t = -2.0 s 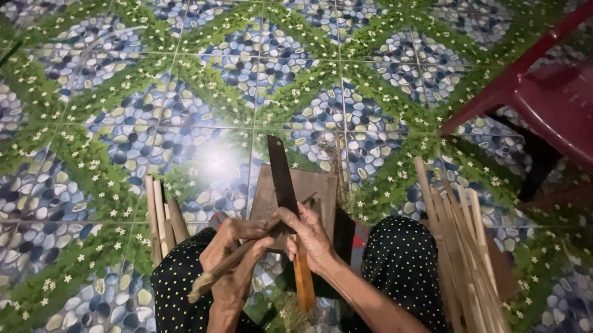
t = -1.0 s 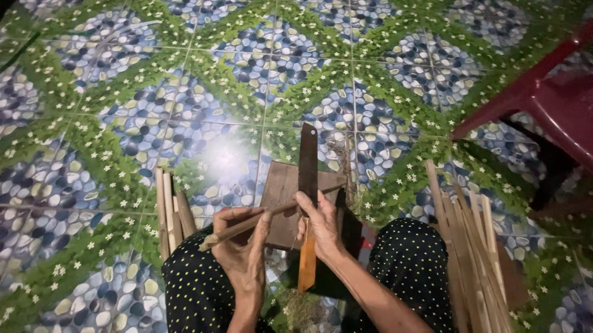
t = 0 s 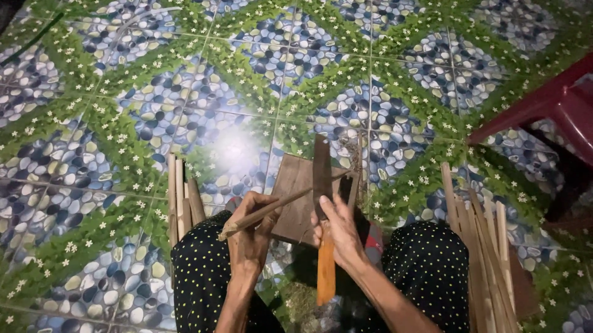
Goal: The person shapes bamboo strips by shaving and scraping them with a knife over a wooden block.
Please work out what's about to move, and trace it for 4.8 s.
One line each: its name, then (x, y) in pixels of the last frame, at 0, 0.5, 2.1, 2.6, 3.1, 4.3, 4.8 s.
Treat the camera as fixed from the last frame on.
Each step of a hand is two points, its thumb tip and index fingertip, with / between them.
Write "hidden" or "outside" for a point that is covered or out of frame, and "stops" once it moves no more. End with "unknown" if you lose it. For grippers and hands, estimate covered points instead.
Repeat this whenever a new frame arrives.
knife with orange handle: (324, 213) (306, 227) (289, 235) (321, 218) (327, 218) (325, 202) (319, 206)
split bamboo piece: (285, 201) (285, 200) (280, 196) (282, 195) (275, 195) (277, 196) (277, 199)
left hand: (275, 204)/(277, 207) (275, 203)/(273, 209) (242, 210)/(242, 210) (262, 198)/(254, 191) (248, 200)/(203, 180) (257, 204)/(251, 200) (261, 204)/(259, 203)
right hand: (320, 200)/(320, 201) (300, 219)/(297, 227) (284, 244)/(279, 247) (316, 200)/(311, 214) (323, 199)/(319, 209) (321, 189)/(326, 182) (313, 188)/(314, 199)

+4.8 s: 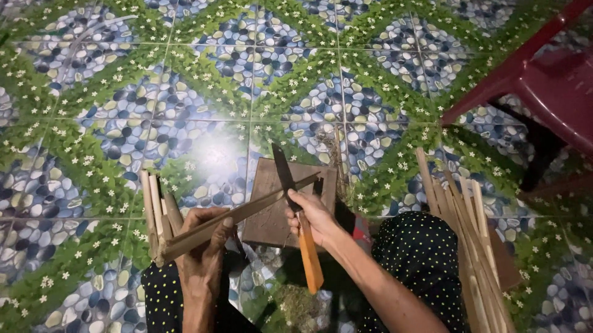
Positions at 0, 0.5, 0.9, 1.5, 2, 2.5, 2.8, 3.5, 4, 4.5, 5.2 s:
knife with orange handle: (296, 209) (311, 214) (321, 213) (302, 192) (305, 196) (310, 210) (309, 211) (308, 209) (307, 214) (308, 215) (303, 218)
left hand: (228, 219)/(226, 217) (223, 217)/(217, 213) (223, 217)/(221, 214) (227, 218)/(225, 215) (229, 218)/(225, 213) (234, 216)/(225, 210) (235, 216)/(226, 209) (245, 218)/(234, 209) (245, 219)/(237, 214) (237, 218)/(235, 216) (235, 219)/(234, 217)
right hand: (287, 192)/(289, 202) (302, 198)/(307, 207) (314, 198)/(315, 204) (300, 204)/(300, 181) (305, 203)/(303, 189) (307, 201)/(303, 195) (306, 200)/(308, 192) (303, 201)/(303, 198) (303, 203)/(302, 202) (300, 201)/(303, 205) (294, 206)/(297, 210)

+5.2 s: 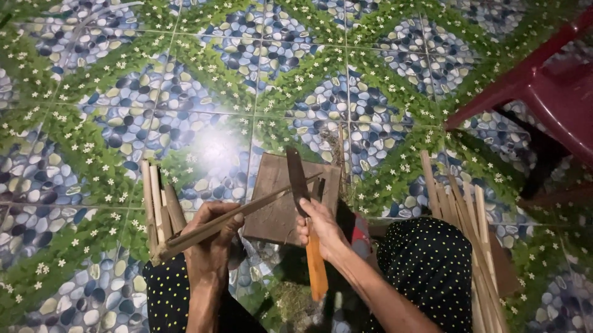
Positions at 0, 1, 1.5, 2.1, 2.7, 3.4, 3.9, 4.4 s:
knife with orange handle: (306, 216) (305, 208) (309, 211) (304, 220) (301, 225) (332, 227) (299, 249) (342, 208)
split bamboo piece: (246, 209) (250, 213) (244, 206) (239, 206) (236, 201) (235, 204) (198, 196) (219, 200)
left hand: (240, 214)/(238, 213) (256, 218)/(245, 210) (248, 212)/(224, 200) (238, 210)/(218, 204) (234, 206)/(214, 201) (216, 207)/(199, 201) (184, 204)/(155, 211) (214, 207)/(194, 198)
right hand: (298, 204)/(300, 208) (299, 198)/(311, 183) (306, 198)/(302, 197) (297, 202)/(294, 213) (294, 211)/(292, 220) (328, 213)/(326, 216) (300, 246)/(300, 249) (340, 205)/(338, 203)

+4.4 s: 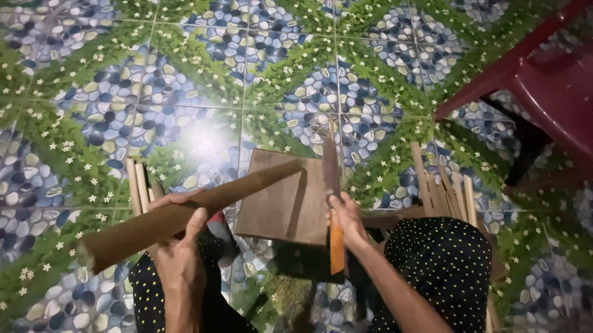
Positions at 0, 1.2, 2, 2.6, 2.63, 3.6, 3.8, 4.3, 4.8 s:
knife with orange handle: (334, 202) (293, 228) (279, 228) (285, 223) (287, 223) (287, 223) (283, 225) (305, 216) (275, 239)
split bamboo piece: (208, 202) (222, 214) (211, 210) stops
left hand: (203, 210)/(182, 201) (226, 220)/(213, 207) (208, 211)/(191, 200) (216, 215)/(196, 199) (216, 215)/(193, 199) (221, 212)/(195, 201) (219, 212)/(191, 198) (214, 212)/(190, 201) (213, 211)/(188, 203)
right hand: (332, 199)/(330, 197) (288, 215)/(285, 216) (277, 217)/(272, 217) (278, 216)/(275, 218) (280, 214)/(278, 217) (280, 214)/(276, 215) (277, 213)/(277, 219) (298, 203)/(298, 213) (270, 229)/(267, 233)

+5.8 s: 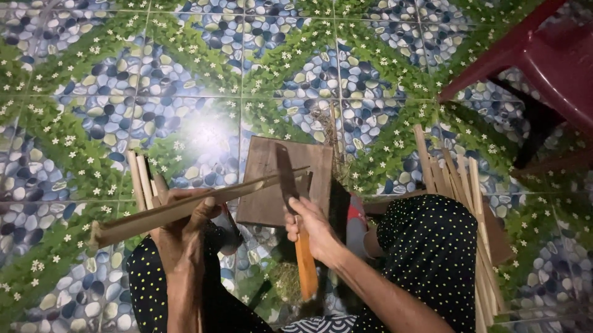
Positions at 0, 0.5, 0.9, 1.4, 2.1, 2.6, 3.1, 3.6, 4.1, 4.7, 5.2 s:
split bamboo piece: (211, 199) (210, 197) (207, 200) (204, 203) (208, 203) (205, 201) (203, 202) (204, 202) (209, 202) (219, 203) (227, 206)
left hand: (210, 199)/(203, 197) (181, 208)/(182, 192) (205, 201)/(160, 187) (196, 205)/(171, 192) (201, 222)/(200, 208) (203, 229)/(198, 196) (198, 233)/(198, 195) (206, 195)/(200, 187) (214, 195)/(203, 182) (230, 199)/(226, 186) (239, 201)/(239, 189)
right hand: (287, 202)/(288, 208) (279, 206)/(278, 212) (279, 203)/(282, 209) (278, 205)/(277, 206) (278, 208)/(275, 210) (278, 211)/(273, 214) (284, 208)/(282, 214) (294, 198)/(294, 207) (284, 201)/(284, 207) (283, 202)/(281, 211) (281, 202)/(278, 212)

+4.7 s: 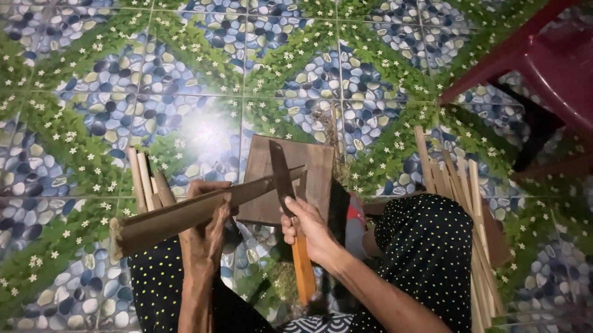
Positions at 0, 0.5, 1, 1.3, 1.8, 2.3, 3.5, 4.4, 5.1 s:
knife with orange handle: (290, 213) (285, 214) (282, 218) (293, 212) (292, 207) (297, 194) (351, 161) (270, 234) (311, 183)
split bamboo piece: (221, 200) (228, 203) (222, 203) (219, 204) (221, 202) (218, 196) (341, 154) (272, 205) (218, 202)
left hand: (231, 196)/(227, 183) (240, 198)/(240, 186) (235, 194)/(234, 183) (234, 189)/(230, 179) (238, 189)/(234, 181) (215, 188)/(215, 202) (225, 190)/(204, 168) (272, 198)/(271, 186) (248, 197)/(237, 181)
right hand: (284, 200)/(282, 210) (282, 201)/(278, 210) (278, 203)/(276, 213) (287, 199)/(284, 206) (286, 198)/(280, 200) (292, 188)/(289, 189) (346, 163)/(337, 163) (283, 221)/(279, 211) (309, 189)/(304, 184)

